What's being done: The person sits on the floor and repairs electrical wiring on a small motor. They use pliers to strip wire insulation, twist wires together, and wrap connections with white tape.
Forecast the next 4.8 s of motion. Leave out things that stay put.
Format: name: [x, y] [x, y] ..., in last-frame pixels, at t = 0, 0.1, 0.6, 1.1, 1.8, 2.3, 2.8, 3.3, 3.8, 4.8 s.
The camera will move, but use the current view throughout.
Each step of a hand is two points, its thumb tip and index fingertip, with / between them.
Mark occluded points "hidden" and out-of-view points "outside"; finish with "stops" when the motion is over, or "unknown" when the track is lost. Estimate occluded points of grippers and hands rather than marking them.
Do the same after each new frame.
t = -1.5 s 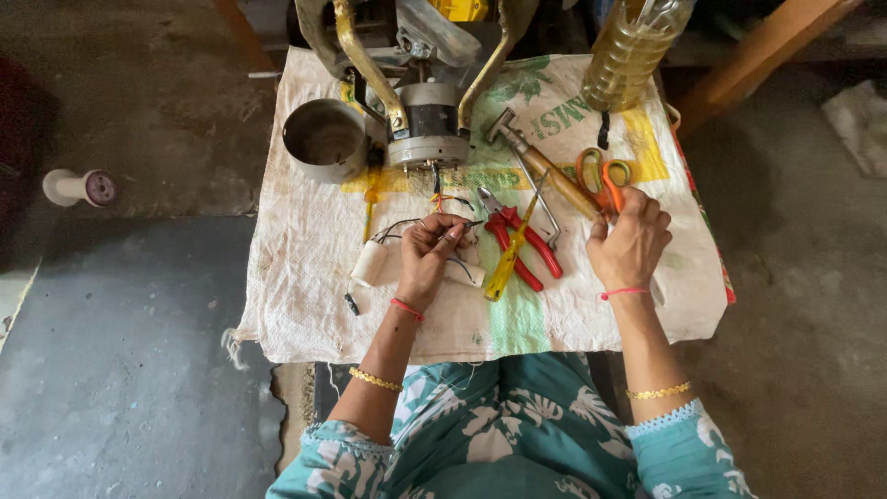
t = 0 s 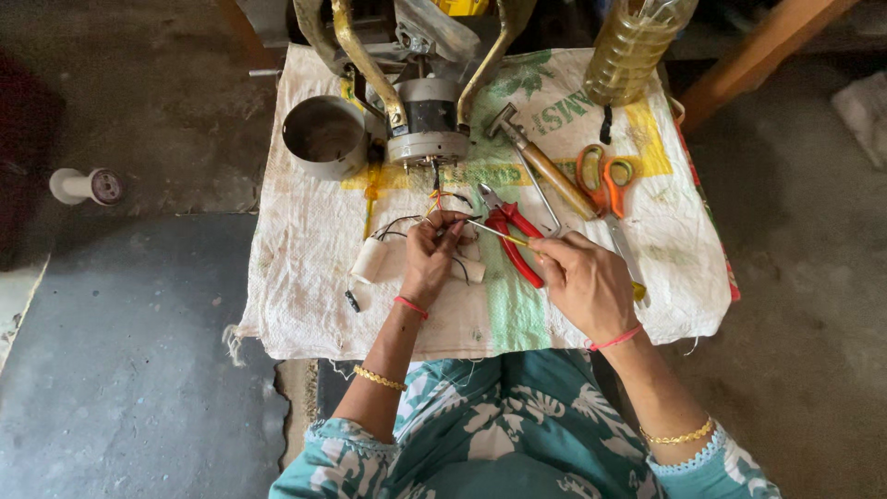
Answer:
yellow-handled screwdriver: [554, 255] [558, 258] [559, 252] [558, 250] [557, 257] [548, 267] [538, 276] [546, 264] [541, 271] [529, 268]
right hand: [539, 257]/[534, 241] [542, 259]/[539, 245] [543, 254]/[537, 239] [545, 254]/[537, 239] [544, 258]/[532, 246] [538, 272]/[527, 253] [524, 271]/[518, 264] [525, 260]/[524, 250] [525, 271]/[522, 264] [520, 264]/[517, 262]

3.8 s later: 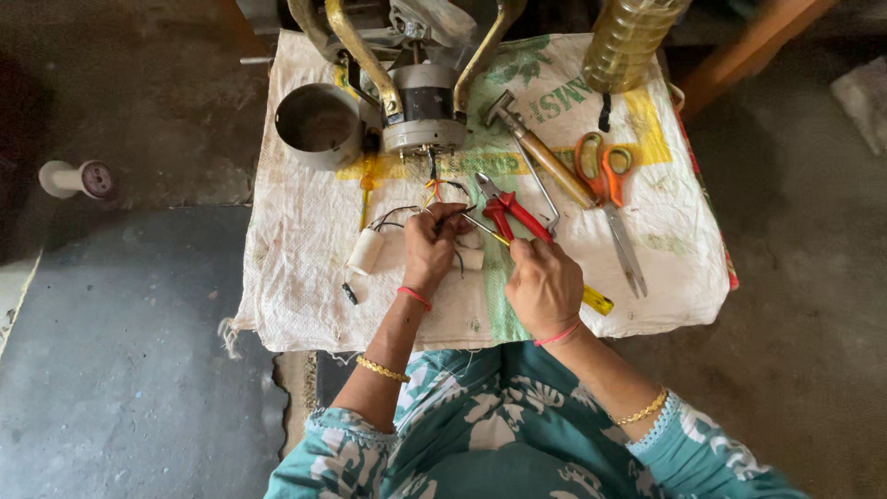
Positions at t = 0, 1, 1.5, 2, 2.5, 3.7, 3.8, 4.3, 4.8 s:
yellow-handled screwdriver: [536, 261] [516, 259] [530, 252] [497, 262] hidden [513, 208] stops
left hand: [453, 219]/[464, 208] [443, 207]/[454, 215] [444, 212]/[457, 204] [444, 214]/[456, 203] [445, 212]/[452, 197] [443, 211]/[443, 189] [440, 209]/[442, 187] [438, 214]/[442, 190] [448, 215]/[446, 193]
right hand: [521, 260]/[518, 254] [516, 254]/[513, 251] [527, 245]/[529, 237] [503, 262]/[503, 263] [514, 259]/[514, 259] [502, 256]/[519, 246] [501, 242]/[520, 244] [538, 252]/[525, 238] [537, 227]/[532, 207]

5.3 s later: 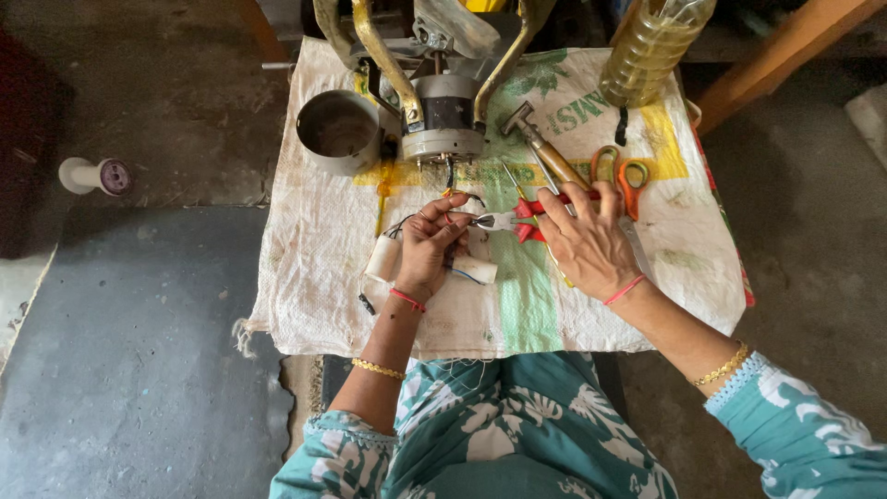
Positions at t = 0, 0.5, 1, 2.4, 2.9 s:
red-handled pliers: [528, 220] [527, 221] [527, 223] [522, 228] [519, 239]
right hand: [548, 234]/[548, 222] [547, 234]/[547, 219] [549, 236]/[550, 225] [541, 240]/[542, 228] [548, 257]/[533, 246]

